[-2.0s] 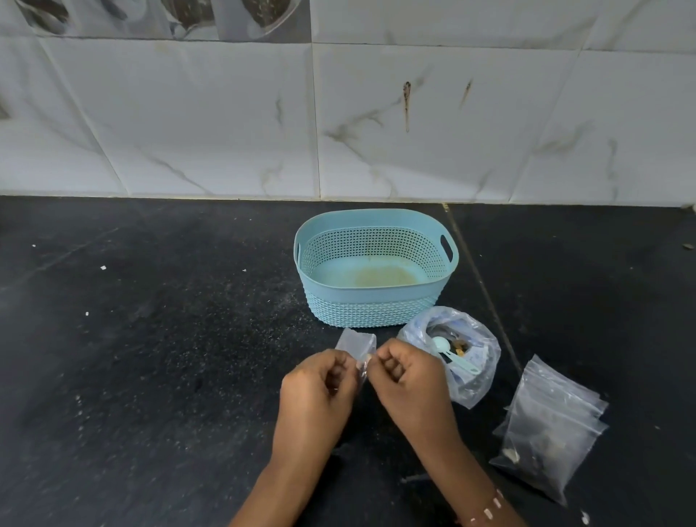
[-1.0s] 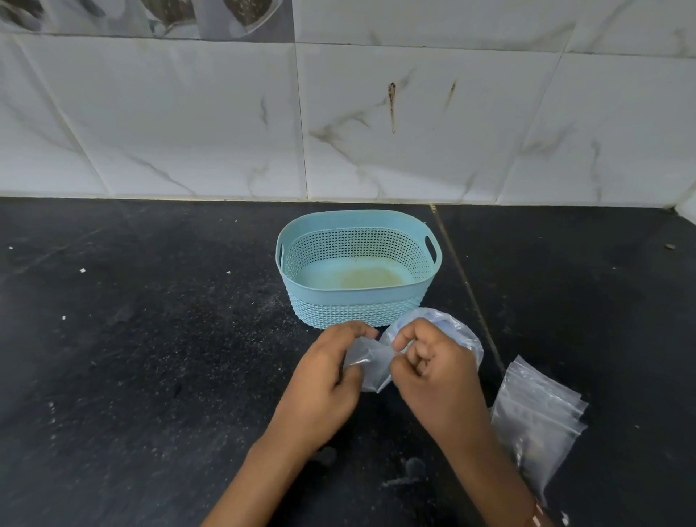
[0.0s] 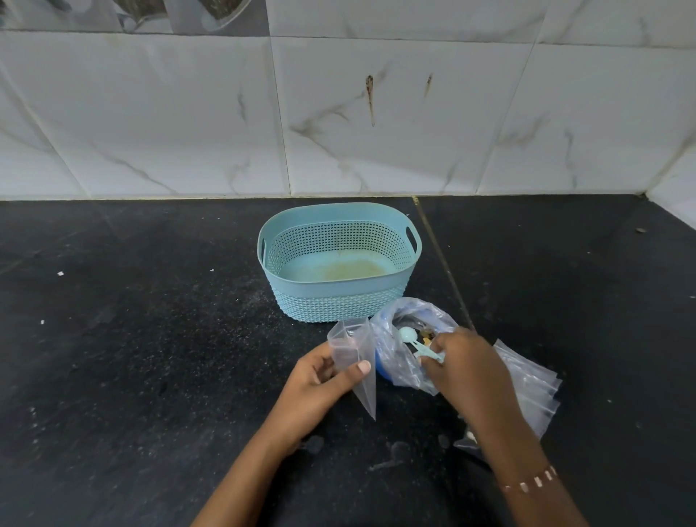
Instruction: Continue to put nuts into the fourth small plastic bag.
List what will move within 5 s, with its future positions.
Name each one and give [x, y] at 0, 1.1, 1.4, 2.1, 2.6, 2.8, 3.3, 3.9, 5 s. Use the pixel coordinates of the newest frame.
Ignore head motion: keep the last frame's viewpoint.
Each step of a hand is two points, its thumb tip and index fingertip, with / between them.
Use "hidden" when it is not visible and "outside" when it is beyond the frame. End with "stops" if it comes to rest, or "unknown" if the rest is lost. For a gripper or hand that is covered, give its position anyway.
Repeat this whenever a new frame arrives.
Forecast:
small clear zip bag: [356, 360] [364, 353] [363, 352] [362, 347] [364, 343] [357, 348] [353, 362] [351, 365] [353, 354]
light blue measuring scoop: [420, 344] [419, 336] [418, 337] [416, 354] [421, 346] [420, 335] [420, 322] [362, 341] [400, 339]
left hand: [374, 370]/[373, 351] [370, 351]/[383, 345] [366, 352]/[380, 345] [367, 339]/[386, 331] [368, 340]/[379, 338] [361, 351]/[374, 340] [369, 368]/[364, 333] [367, 374]/[362, 337] [360, 354]/[371, 338]
right hand: [420, 345]/[429, 333] [441, 371]/[438, 368] [436, 369]/[430, 365] [425, 348]/[416, 353] [432, 344]/[421, 346] [443, 340]/[430, 342] [444, 324]/[432, 327] [401, 344]/[386, 335] [419, 369]/[413, 365]

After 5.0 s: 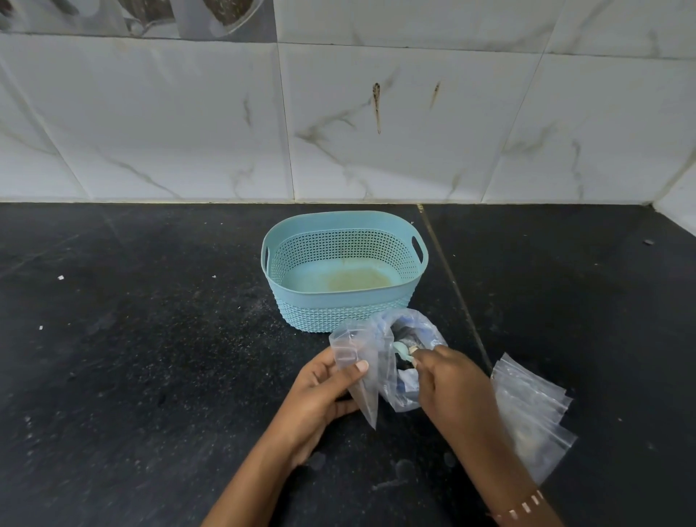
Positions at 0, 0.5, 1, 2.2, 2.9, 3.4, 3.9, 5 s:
small clear zip bag: [358, 368] [380, 357] [366, 367] [359, 376] [359, 374] [361, 372] [373, 361] [367, 368]
light blue measuring scoop: [406, 352] [416, 365] [422, 355] [369, 355] [410, 349] [407, 360] [417, 367] [442, 348]
left hand: [365, 368]/[376, 352] [391, 362]/[394, 338] [376, 377]/[379, 349] [373, 384]/[368, 347] [367, 372]/[377, 356] [371, 370]/[381, 355] [386, 354]/[393, 338] [378, 373]/[381, 347]
right hand: [424, 383]/[418, 379] [423, 357]/[411, 365] [445, 357]/[431, 360] [409, 361]/[393, 348] [435, 375]/[424, 376] [430, 408]/[421, 393] [432, 359]/[420, 361] [466, 344]/[452, 345]

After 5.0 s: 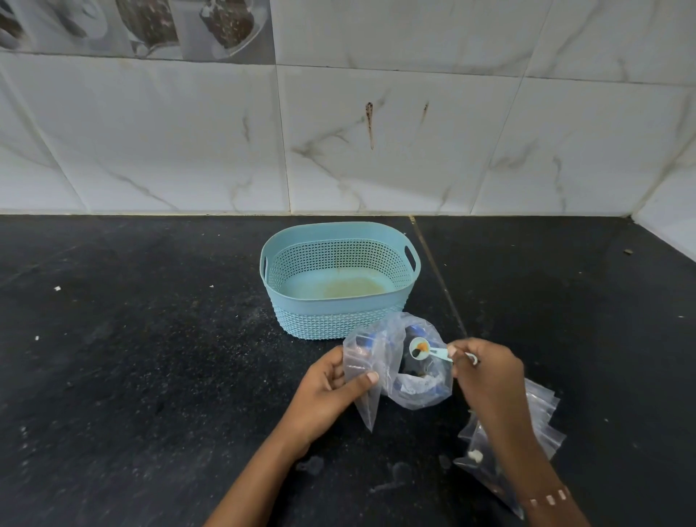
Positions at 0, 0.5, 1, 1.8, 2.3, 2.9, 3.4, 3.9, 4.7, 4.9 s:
small clear zip bag: [363, 372] [366, 372] [372, 360] [356, 370] [348, 378] [347, 378] [343, 376] [334, 373] [324, 386] [327, 387]
light blue measuring scoop: [435, 352] [413, 365] [419, 372] [431, 361] [441, 351] [361, 355] [347, 361] [397, 333] hidden hidden
left hand: [374, 377]/[377, 352] [378, 368]/[384, 358] [386, 359]/[393, 342] [370, 373]/[373, 350] [364, 385]/[364, 356] [365, 382]/[363, 353] [365, 384]/[361, 353] [359, 388]/[335, 342] [331, 381]/[335, 358] [333, 376]/[329, 359]
right hand: [458, 348]/[445, 349] [432, 375]/[420, 374] [431, 364]/[419, 369] [453, 362]/[437, 365] [467, 354]/[451, 355] [385, 356]/[374, 357] [380, 360]/[364, 361] [431, 346]/[422, 336] [360, 357]/[350, 341] [341, 346]/[335, 342]

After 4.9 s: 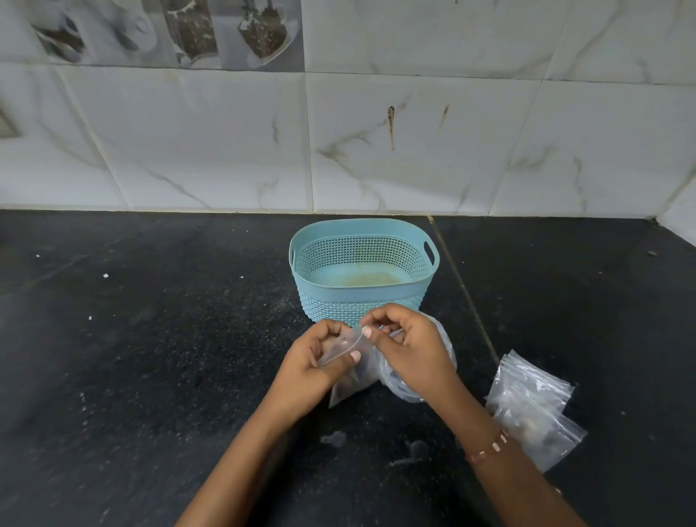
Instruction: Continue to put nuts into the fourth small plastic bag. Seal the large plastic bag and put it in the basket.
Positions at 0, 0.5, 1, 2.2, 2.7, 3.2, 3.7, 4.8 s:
small clear zip bag: [351, 364] [361, 358] [359, 360] [410, 343] [524, 389] [533, 414] [538, 396] [545, 403]
large blue-zipper bag of nuts: [407, 376] [407, 376] [407, 376] [407, 376] [407, 376] [407, 376] [407, 376] [420, 353]
light blue measuring scoop: hidden hidden hidden [438, 373] [438, 373] [438, 373] [438, 373] [419, 368]
stack of small filled zip bags: [533, 409] [533, 409] [533, 409] [533, 409] [533, 409] [536, 427] [549, 410] [540, 370]
left hand: [357, 355]/[354, 340] [343, 345]/[350, 335] [352, 337]/[348, 341] [403, 311]/[412, 317] [500, 342]/[501, 374] [512, 431]/[524, 371] [515, 391]/[524, 340] [392, 344]/[384, 324]
right hand: [365, 328]/[360, 323] [378, 321]/[376, 327] [368, 330]/[370, 330] [417, 317]/[416, 316] [531, 364]/[527, 370] [541, 400]/[538, 409] [541, 384]/[543, 386] [422, 365]/[423, 360]

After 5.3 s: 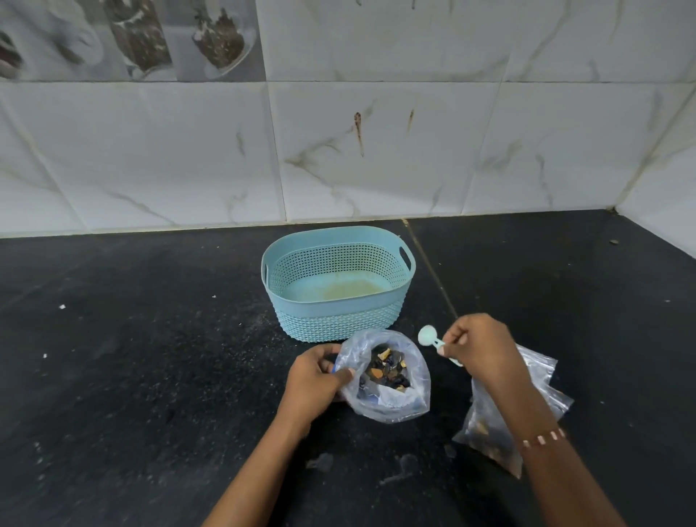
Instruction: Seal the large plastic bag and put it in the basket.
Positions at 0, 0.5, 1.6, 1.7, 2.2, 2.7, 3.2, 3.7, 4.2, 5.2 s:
large blue-zipper bag of nuts: [383, 375] [377, 370] [366, 374] [367, 374] [365, 368] [352, 359] [366, 341] [356, 353] [360, 353] [353, 354]
light blue measuring scoop: [437, 342] [428, 382] stops
left hand: [350, 372]/[352, 352] [350, 379]/[346, 370] [335, 389]/[342, 368] [339, 381]/[348, 375] [337, 366]/[337, 367] [316, 360]/[310, 368] [327, 345]/[331, 345] [299, 351]/[307, 344] [324, 342]/[329, 343] [367, 384]/[340, 327]
right hand: [438, 349]/[444, 347] [410, 348]/[406, 361] [416, 359]/[413, 355] [419, 360]/[418, 355] [387, 357]/[391, 340] [390, 341]/[387, 324] [401, 329]/[408, 326] [399, 343]/[394, 335] [391, 333]/[392, 336] [355, 333]/[360, 341]

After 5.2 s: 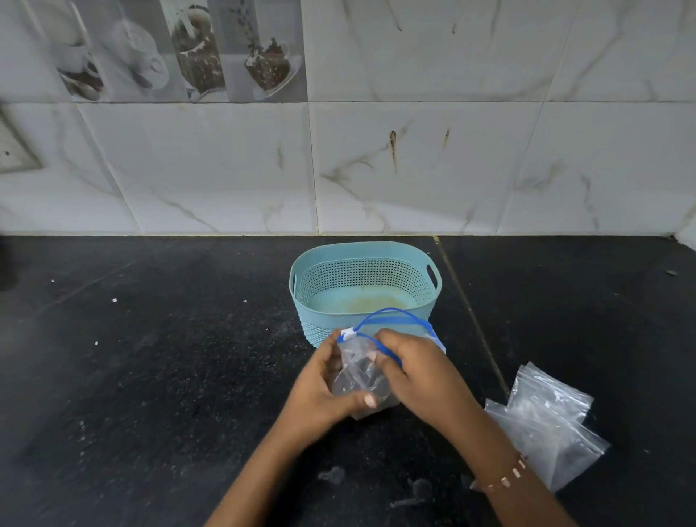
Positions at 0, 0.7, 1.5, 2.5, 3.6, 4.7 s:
large blue-zipper bag of nuts: [370, 369] [373, 361] [377, 362] [387, 356] stops
left hand: [383, 402]/[361, 341] [353, 388]/[358, 381] [353, 379]/[357, 390] [360, 373]/[351, 389] [361, 388]/[368, 392] [350, 318]/[353, 312]
right hand: [375, 349]/[379, 357] [429, 316]/[425, 331] [419, 331]/[420, 325] [436, 292]/[445, 292] [376, 290]/[372, 290] [443, 311]/[451, 302]

